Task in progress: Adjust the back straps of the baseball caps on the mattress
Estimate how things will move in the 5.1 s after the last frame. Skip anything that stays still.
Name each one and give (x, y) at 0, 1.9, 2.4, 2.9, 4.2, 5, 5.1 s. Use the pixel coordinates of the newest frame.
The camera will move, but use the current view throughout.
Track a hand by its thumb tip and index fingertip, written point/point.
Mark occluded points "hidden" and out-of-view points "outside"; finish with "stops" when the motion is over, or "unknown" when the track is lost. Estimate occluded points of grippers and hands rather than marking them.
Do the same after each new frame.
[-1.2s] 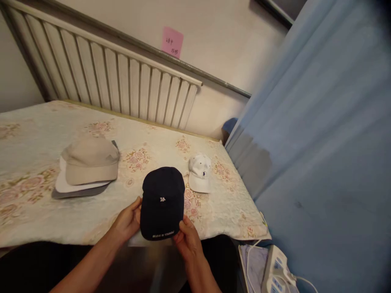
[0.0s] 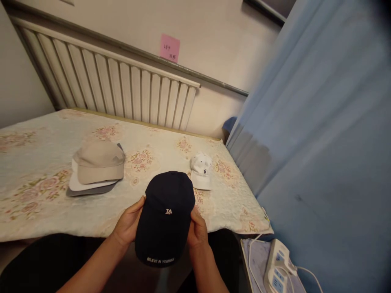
navy baseball cap: (166, 216) (163, 228) (162, 228) (159, 220) (144, 204) stops
left hand: (148, 200)/(155, 197) (150, 204)/(160, 201) (149, 205)/(159, 202) (150, 200)/(159, 204) (136, 190)/(146, 189) stops
right hand: (190, 211)/(189, 200) (187, 215)/(182, 208) unknown

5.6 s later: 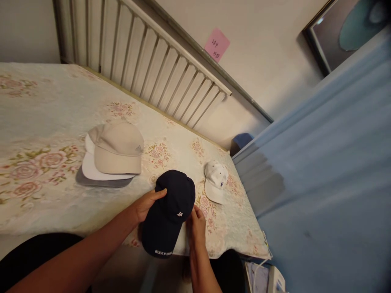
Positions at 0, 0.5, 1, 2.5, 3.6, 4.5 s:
navy baseball cap: (169, 212) (169, 211) (169, 211) (178, 196) (180, 194) (193, 170)
left hand: (169, 192)/(177, 192) (169, 192)/(178, 193) (169, 192)/(177, 191) (169, 199)/(168, 196) (169, 198)/(168, 195) (169, 192)/(170, 191)
right hand: (190, 207)/(190, 204) (195, 182)/(195, 179) (191, 181)/(188, 180) (199, 172)/(196, 170) (186, 224)/(185, 225) (194, 196)/(199, 196)

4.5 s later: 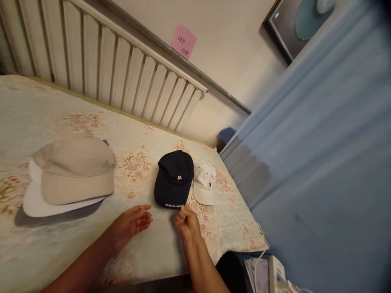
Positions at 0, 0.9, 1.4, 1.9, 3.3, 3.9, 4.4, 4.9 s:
left hand: (148, 210)/(150, 208) (149, 209)/(151, 208) (148, 210)/(150, 209) (149, 211)/(150, 210) (143, 214)/(143, 212) stops

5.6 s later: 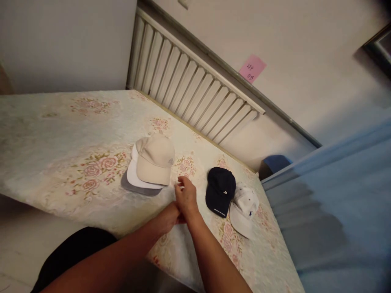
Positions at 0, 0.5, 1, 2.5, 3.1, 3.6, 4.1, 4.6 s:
beige baseball cap: (155, 160) (155, 158) (171, 147) (203, 221) (201, 226) (201, 227) stops
right hand: (178, 186)/(178, 178) (163, 184)/(164, 173) (180, 171)/(179, 169) (219, 261)/(219, 240) (222, 269)/(222, 249) (223, 268)/(222, 253) (223, 265)/(221, 254) (229, 251)/(228, 245)

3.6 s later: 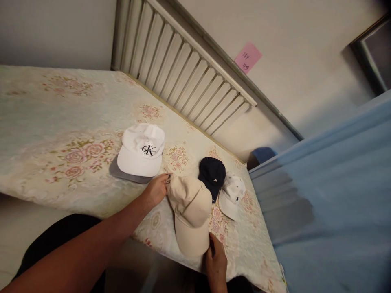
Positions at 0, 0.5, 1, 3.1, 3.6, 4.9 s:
beige baseball cap: (191, 212) (191, 212) (189, 213) (176, 245) stops
left hand: (172, 177)/(173, 175) (172, 178)/(173, 176) (172, 183)/(173, 179) (177, 196)/(179, 190) (179, 196)/(180, 191) (181, 197)/(184, 193)
right hand: (210, 246)/(209, 234) (210, 244)/(209, 234) (216, 231)/(216, 227) unknown

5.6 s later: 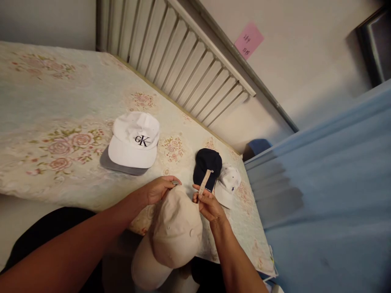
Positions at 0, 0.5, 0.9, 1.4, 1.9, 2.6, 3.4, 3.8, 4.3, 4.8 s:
beige baseball cap: (172, 234) (173, 234) (173, 234) (172, 236) (173, 238) outside (200, 238) (196, 240) (199, 244) (198, 243)
left hand: (177, 189)/(180, 184) (179, 189)/(181, 184) (180, 190)/(181, 185) (181, 192)/(184, 188) (181, 198)/(183, 194) (221, 234)/(212, 225) (209, 213)/(205, 205) (209, 218)/(206, 208) (203, 224)/(207, 210) (202, 218)/(203, 211)
right hand: (200, 196)/(195, 187) (198, 192)/(196, 190) (194, 184)/(192, 187) (189, 183)/(188, 187) (191, 185)/(191, 187) (285, 221)/(276, 221) (227, 207)/(223, 207) (203, 221)/(202, 209) (208, 222)/(205, 213) (209, 217)/(204, 212)

